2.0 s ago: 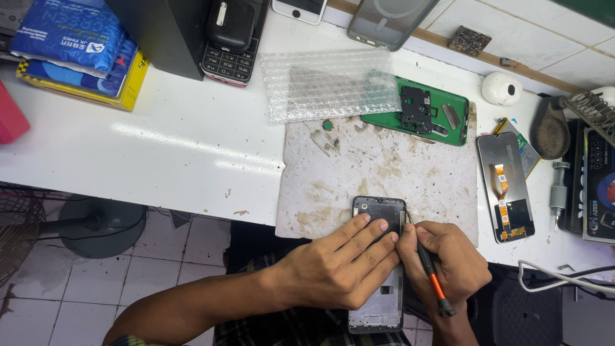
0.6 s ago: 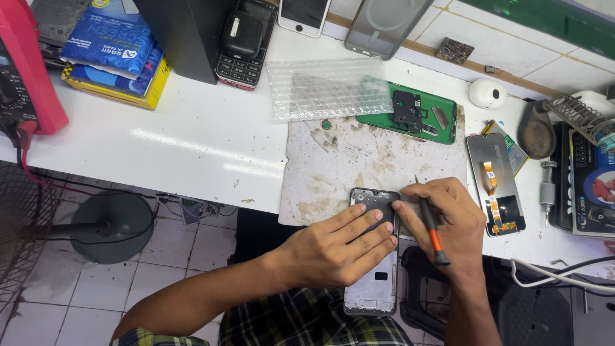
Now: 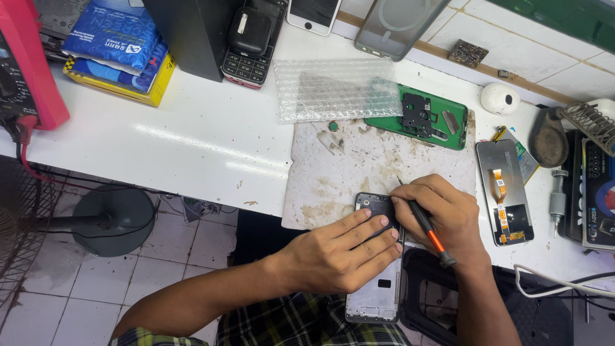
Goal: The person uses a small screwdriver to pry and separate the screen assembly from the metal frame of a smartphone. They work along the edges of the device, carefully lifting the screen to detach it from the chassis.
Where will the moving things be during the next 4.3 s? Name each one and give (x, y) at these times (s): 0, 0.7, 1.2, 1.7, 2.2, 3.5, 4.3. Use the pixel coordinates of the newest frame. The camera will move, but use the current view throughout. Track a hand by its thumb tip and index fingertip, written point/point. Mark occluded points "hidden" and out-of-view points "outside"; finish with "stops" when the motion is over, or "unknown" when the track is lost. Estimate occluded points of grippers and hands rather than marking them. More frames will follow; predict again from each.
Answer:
smartphone metal frame: (376, 258) (354, 271) (358, 169) (369, 203) (359, 210) stops
small black and orange screwdriver: (425, 225) (471, 244) (440, 220) (451, 246) (437, 290) (443, 280) (435, 275)
left hand: (384, 260)/(394, 246) (352, 268)/(382, 258) (363, 182)/(370, 179) (322, 251)/(335, 219) (395, 254)/(413, 223) (403, 246)/(414, 219) (400, 243)/(411, 218)
right hand: (398, 198)/(400, 193) (443, 219)/(437, 207) (403, 207)/(405, 196) (431, 233)/(429, 210) (429, 259)/(437, 257) (442, 242)/(442, 265) (424, 243)/(437, 249)

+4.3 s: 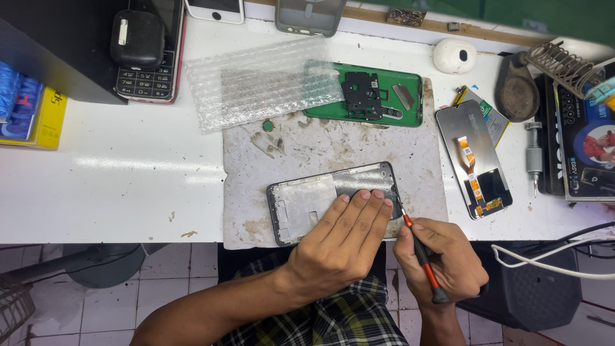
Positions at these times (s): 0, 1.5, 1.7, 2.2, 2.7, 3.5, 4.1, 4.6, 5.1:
small black and orange screwdriver: (421, 253) (416, 240) (417, 237) (418, 240) (429, 256) (424, 254) (409, 244) (438, 240) (442, 249)
right hand: (406, 222)/(419, 225) (397, 211)/(407, 215) (400, 210)/(411, 216) (404, 216)/(415, 222) (409, 226)/(418, 229) (401, 229)/(411, 231) (391, 219)/(403, 221) (424, 216)/(432, 214) (428, 224)/(437, 216)

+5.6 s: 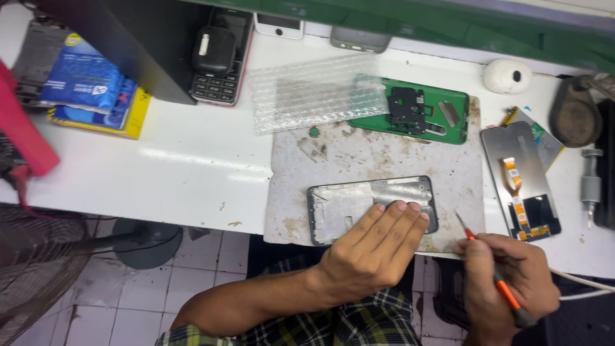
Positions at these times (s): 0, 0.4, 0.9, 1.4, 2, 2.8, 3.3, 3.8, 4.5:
small black and orange screwdriver: (491, 271) (466, 281) (459, 293) (452, 280) (460, 270) (455, 263) (446, 261) (450, 257) (454, 259)
right hand: (479, 237)/(484, 239) (448, 244)/(461, 253) (437, 260)/(448, 266) (437, 251)/(446, 254) (440, 233)/(451, 240) (440, 232)/(449, 236) (432, 236)/(440, 230) (433, 233)/(440, 228) (436, 231)/(444, 229)

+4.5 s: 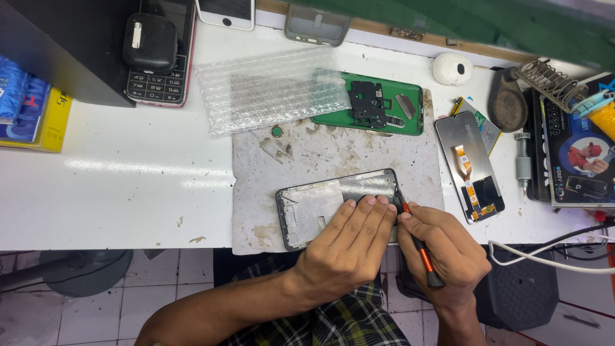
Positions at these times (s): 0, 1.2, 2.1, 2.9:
small black and orange screwdriver: (417, 240) (419, 222) (430, 212) (451, 199)
right hand: (399, 216)/(407, 213) (403, 207)/(409, 201) (406, 189)/(417, 191) (423, 179)/(435, 177)

